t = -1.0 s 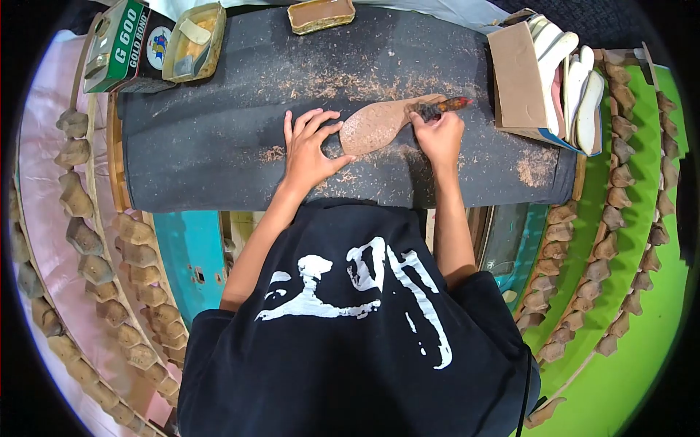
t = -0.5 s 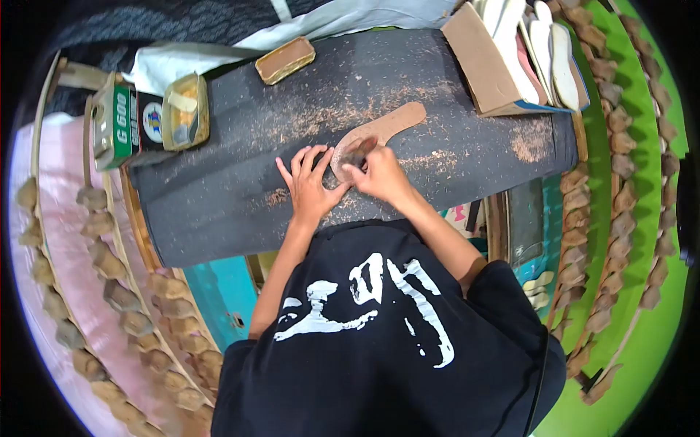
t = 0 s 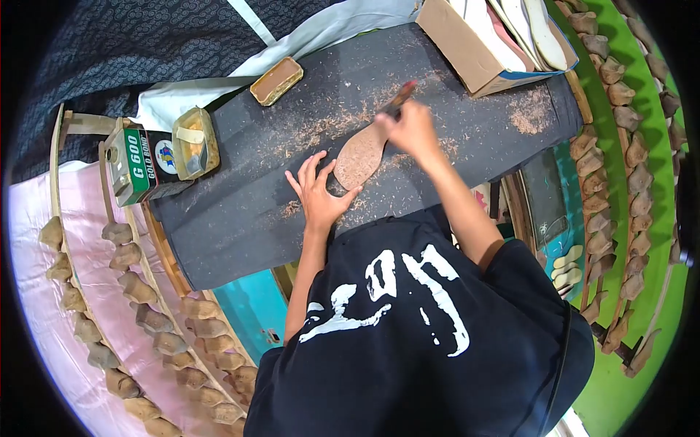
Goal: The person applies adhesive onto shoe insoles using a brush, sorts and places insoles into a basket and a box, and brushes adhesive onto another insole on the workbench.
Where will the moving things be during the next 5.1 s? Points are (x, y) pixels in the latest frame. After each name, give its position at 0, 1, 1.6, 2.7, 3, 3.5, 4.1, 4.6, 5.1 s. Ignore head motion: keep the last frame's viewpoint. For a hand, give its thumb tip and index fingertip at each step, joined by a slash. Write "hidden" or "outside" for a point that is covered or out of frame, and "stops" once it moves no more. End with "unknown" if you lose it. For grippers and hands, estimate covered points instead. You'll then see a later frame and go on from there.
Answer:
red-handled glue brush: (398, 101) (364, 140) (351, 180) (400, 109) (353, 160) (350, 138) (431, 90) (423, 91) (384, 134)
right hand: (378, 118)/(393, 116) (358, 155)/(357, 142) (355, 186)/(344, 178) (398, 112)/(395, 102) (346, 167)/(341, 158) (346, 144)/(345, 135) (417, 100)/(422, 89) (404, 106)/(408, 99) (364, 153)/(368, 143)

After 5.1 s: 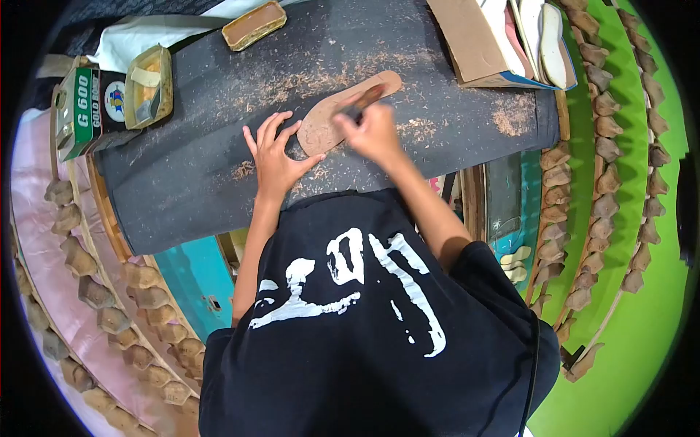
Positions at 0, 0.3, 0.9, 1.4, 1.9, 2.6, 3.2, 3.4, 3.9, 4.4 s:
red-handled glue brush: (363, 103) (402, 77) (386, 60) (395, 58) (316, 127) (322, 132) (322, 133) (371, 87) (306, 128) (314, 113)
right hand: (337, 119)/(343, 109) (393, 82)/(397, 71) (372, 71)/(380, 67) (373, 74)/(384, 70) (313, 138)/(312, 126) (322, 135)/(320, 123) (322, 135)/(321, 126) (357, 97)/(362, 85) (309, 125)/(305, 116) (322, 115)/(315, 107)

